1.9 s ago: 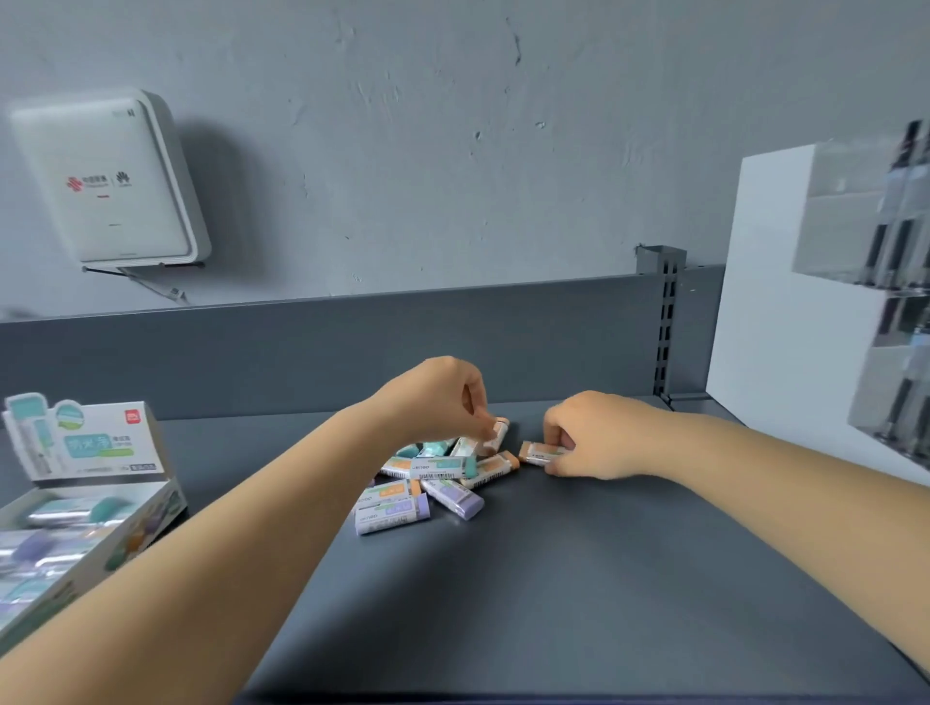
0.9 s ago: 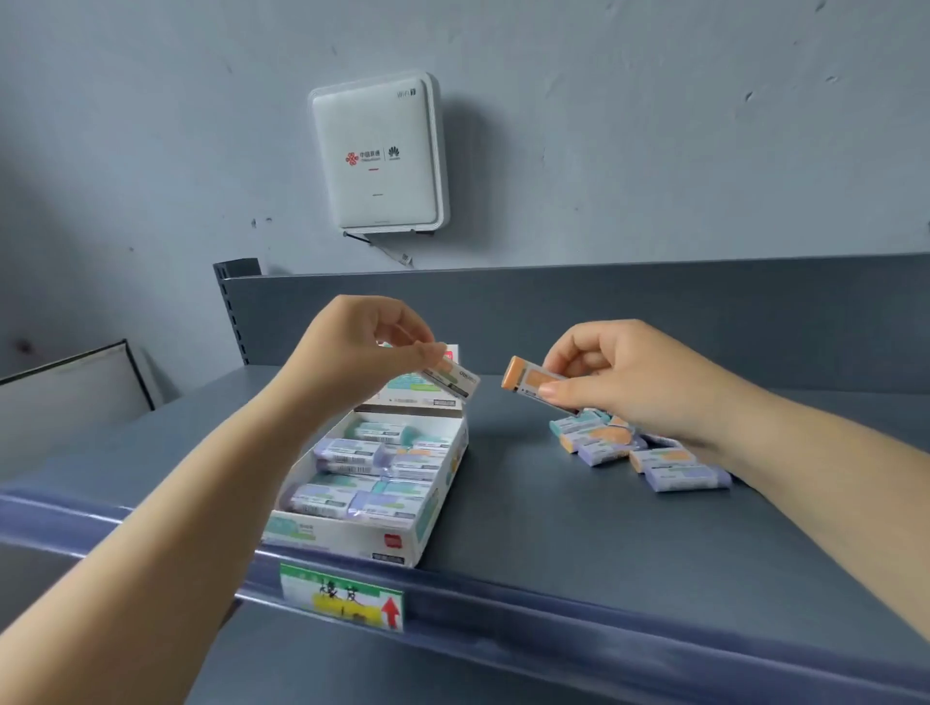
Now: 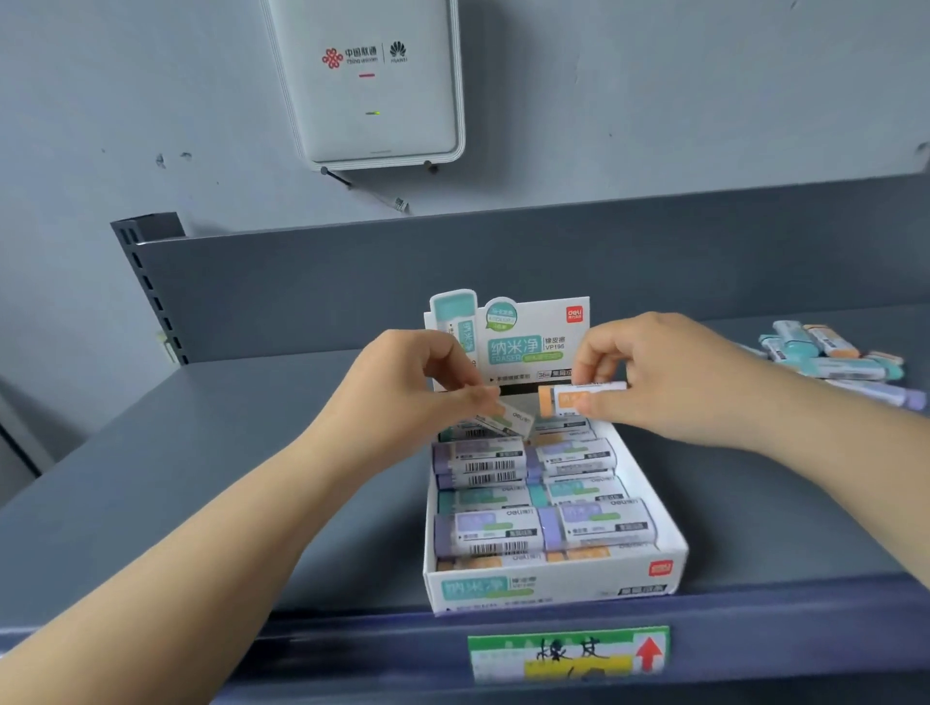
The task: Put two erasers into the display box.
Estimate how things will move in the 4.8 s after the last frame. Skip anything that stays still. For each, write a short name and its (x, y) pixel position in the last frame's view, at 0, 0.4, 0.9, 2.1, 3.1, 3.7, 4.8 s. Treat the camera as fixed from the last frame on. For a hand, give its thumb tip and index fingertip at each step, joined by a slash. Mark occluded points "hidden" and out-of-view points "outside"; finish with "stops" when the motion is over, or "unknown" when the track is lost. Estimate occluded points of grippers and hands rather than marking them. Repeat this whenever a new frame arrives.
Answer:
orange eraser in white sleeve: (501, 417) (493, 418) (488, 423) hidden hidden hidden (480, 436)
orange eraser in white sleeve: (580, 398) (565, 402) (555, 420) hidden (559, 435) stops
teal eraser in white sleeve: (850, 369) (850, 369) (850, 369) hidden (849, 353) (848, 351) (554, 351)
purple eraser in white sleeve: (879, 394) (879, 394) (879, 394) (879, 394) (879, 394) (891, 394) (661, 327)
left hand: (496, 391)/(477, 398) (478, 424)/(469, 422) (472, 428)/(483, 427) (772, 310)/(770, 271) (856, 365)/(834, 345) (861, 361)/(834, 340) (575, 331)/(549, 325)
right hand: (562, 402)/(573, 396) (545, 404)/(550, 397) (537, 415)/(543, 423) (882, 316)/(853, 315) outside/(921, 363) (917, 412)/(921, 420) (649, 350)/(655, 346)

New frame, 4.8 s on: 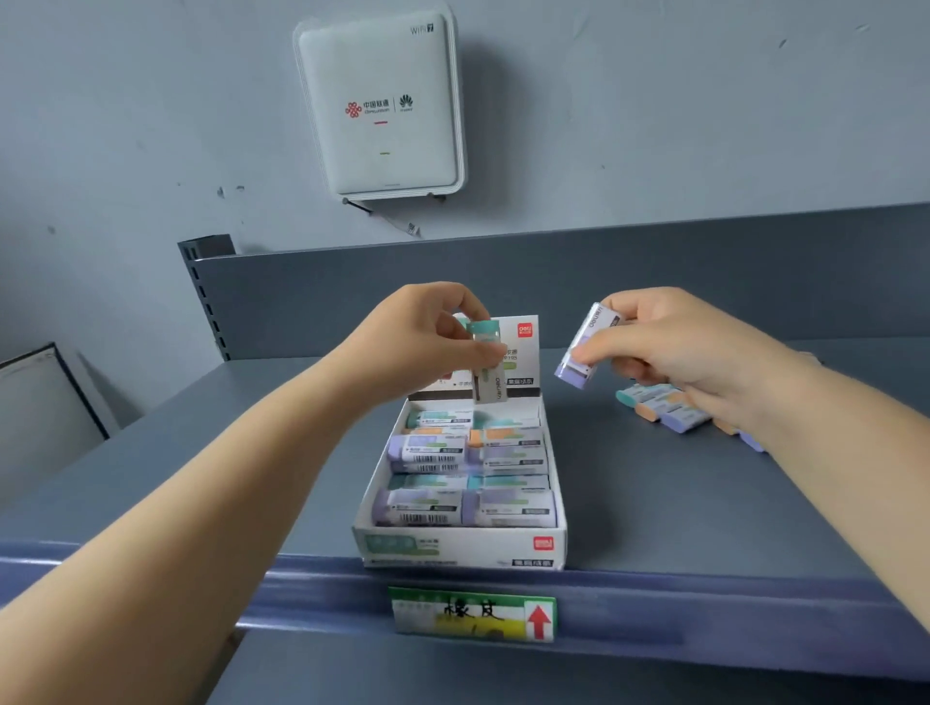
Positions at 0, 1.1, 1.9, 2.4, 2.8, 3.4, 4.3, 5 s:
teal eraser in white sleeve: (487, 360) (496, 403) (504, 415) (507, 418) (498, 420) stops
purple eraser in white sleeve: (587, 345) (556, 414) (566, 427) (567, 430) (546, 425) (507, 446) hidden (504, 447)
left hand: (509, 345)/(489, 338) (509, 393)/(496, 383) (483, 411)/(491, 396) (488, 411)/(493, 410) (447, 386)/(457, 388) (436, 436)/(441, 431) (593, 340)/(602, 324) (790, 354)/(762, 332)
right hand: (571, 364)/(582, 362) (511, 431)/(547, 409) (536, 441)/(559, 413) (536, 436)/(558, 416) (522, 428)/(542, 418) (481, 435)/(492, 435) (758, 352)/(764, 351) (838, 360)/(842, 352)

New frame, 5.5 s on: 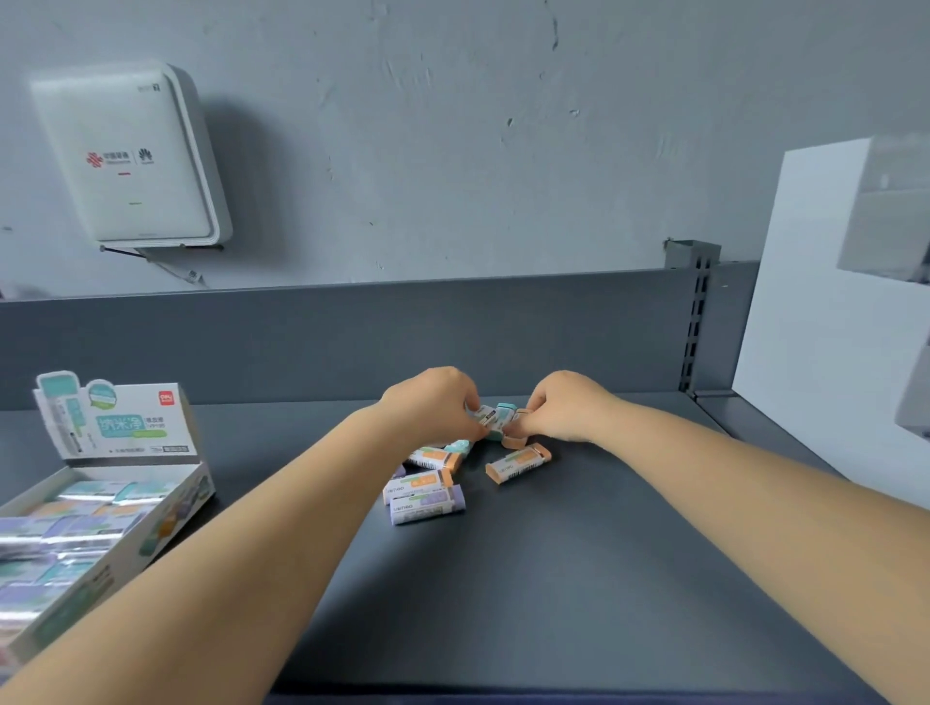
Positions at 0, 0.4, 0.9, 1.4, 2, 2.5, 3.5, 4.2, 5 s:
teal eraser in white sleeve: (482, 417) (486, 412) (319, 423) outside outside outside outside outside outside
orange eraser in white sleeve: (516, 429) (526, 417) (451, 410) (137, 514) (27, 503) outside outside outside outside
left hand: (488, 427)/(481, 407) (481, 423)/(481, 406) (327, 433)/(324, 409) outside outside outside outside outside outside
right hand: (499, 432)/(536, 438) (512, 422)/(527, 398) (432, 409)/(430, 391) (121, 502)/(88, 494) outside/(15, 482) outside outside outside outside

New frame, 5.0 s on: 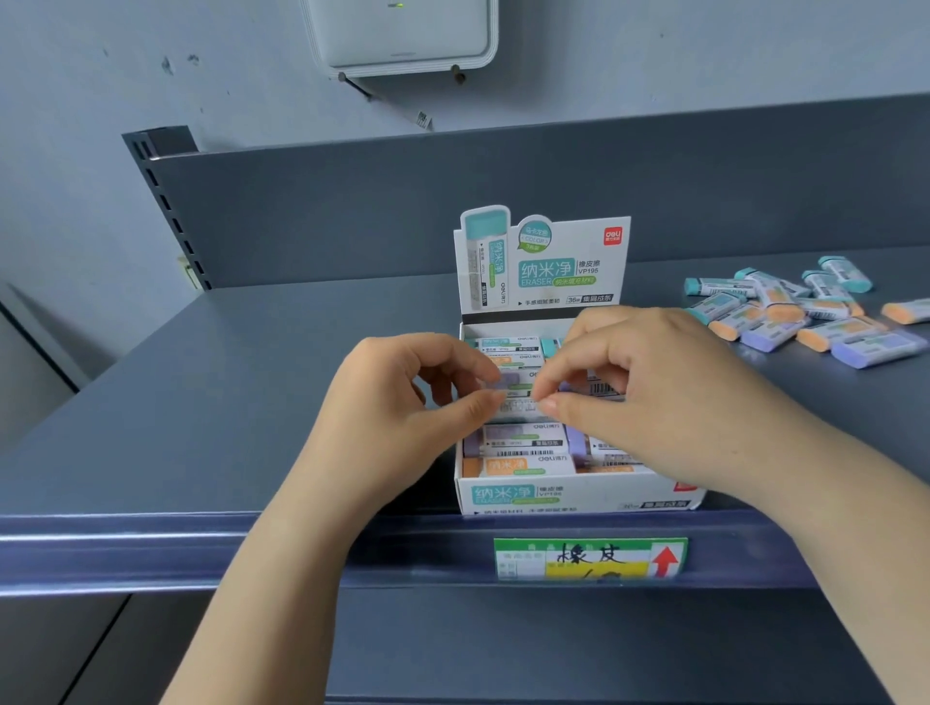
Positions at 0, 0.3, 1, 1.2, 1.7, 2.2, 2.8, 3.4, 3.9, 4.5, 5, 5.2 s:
purple eraser in white sleeve: (879, 347) (879, 347) (879, 347) (879, 347) (879, 347) (879, 347) (904, 359) (907, 347) (880, 356) (573, 326) (529, 360) (513, 345)
orange eraser in white sleeve: (908, 311) (908, 311) (908, 311) (908, 311) (908, 311) (908, 311) (914, 319) outside outside (761, 324) (663, 316) (650, 355)
left hand: (504, 395)/(506, 391) (505, 385)/(500, 383) (487, 388)/(501, 386) (491, 366)/(495, 375) (771, 261)/(768, 244) outside/(914, 275) outside/(899, 346) outside (921, 320)/(892, 333) (585, 299)/(585, 303) (545, 347)/(528, 344) (520, 326)/(508, 339)
right hand: (529, 396)/(521, 413) (522, 388)/(516, 408) (526, 398)/(509, 400) (539, 384)/(518, 385) (852, 289)/(839, 279) outside outside/(905, 298) outside outside (749, 328)/(762, 305) (639, 317)/(664, 298) (622, 364)/(657, 337)

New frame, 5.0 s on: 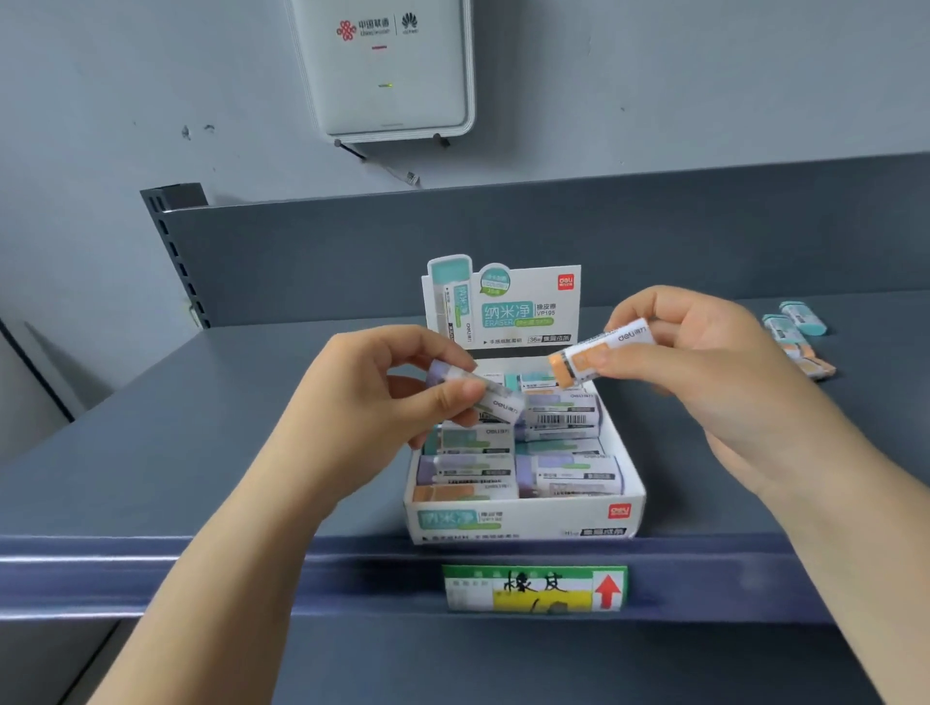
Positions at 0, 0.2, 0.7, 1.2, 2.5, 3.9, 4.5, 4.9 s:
purple eraser in white sleeve: (477, 392) (464, 379) (450, 369) (450, 373) (468, 460) stops
orange eraser in white sleeve: (600, 353) (587, 389) (569, 487) stops
orange eraser in white sleeve: hidden hidden hidden hidden hidden (772, 352) (789, 352) (861, 298)
teal eraser in white sleeve: (783, 331) (783, 331) (783, 331) (783, 331) (783, 331) (783, 331) (816, 314) outside
left hand: (487, 380)/(477, 377) (469, 362)/(460, 373) (453, 344)/(454, 352) (451, 347)/(454, 357) (475, 440)/(469, 457) (786, 342)/(779, 329) (793, 359)/(782, 346) (854, 320)/(859, 295)
right hand: (577, 355)/(597, 337) (561, 397)/(589, 372) (545, 487)/(573, 489) (573, 481)/(569, 505) (545, 426)/(553, 449) (797, 321)/(784, 310) (798, 327)/(814, 305) outside

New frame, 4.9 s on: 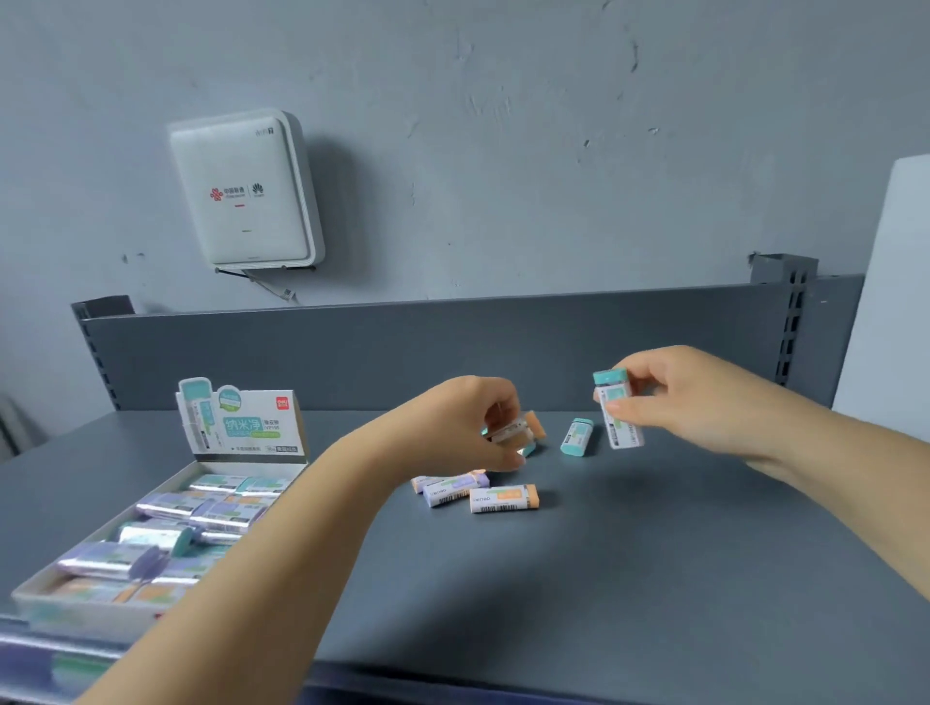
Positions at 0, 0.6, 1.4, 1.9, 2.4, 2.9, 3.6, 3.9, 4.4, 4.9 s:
orange eraser in white sleeve: (516, 432) (274, 501) (128, 426) (126, 436) (142, 445) (132, 457) (174, 484) (175, 487) (136, 483) hidden
teal eraser in white sleeve: (618, 408) (392, 519) (198, 441) (184, 471) (189, 475) (152, 472) (152, 472) (152, 472) (152, 472) hidden
left hand: (522, 451)/(513, 429) (304, 486)/(292, 479) (146, 402)/(148, 424) (145, 427)/(147, 429) (149, 429)/(169, 428) (130, 446)/(160, 445) (180, 478)/(174, 475) (180, 478)/(172, 477) (126, 452)/(140, 454) (296, 410)/(319, 383)
right hand: (602, 405)/(595, 409) (373, 515)/(378, 503) (207, 440)/(194, 432) (195, 468)/(196, 466) (211, 473)/(205, 473) (158, 469)/(171, 451) (194, 479)/(192, 483) (207, 474)/(200, 484) (228, 432)/(230, 442) (449, 437)/(433, 429)

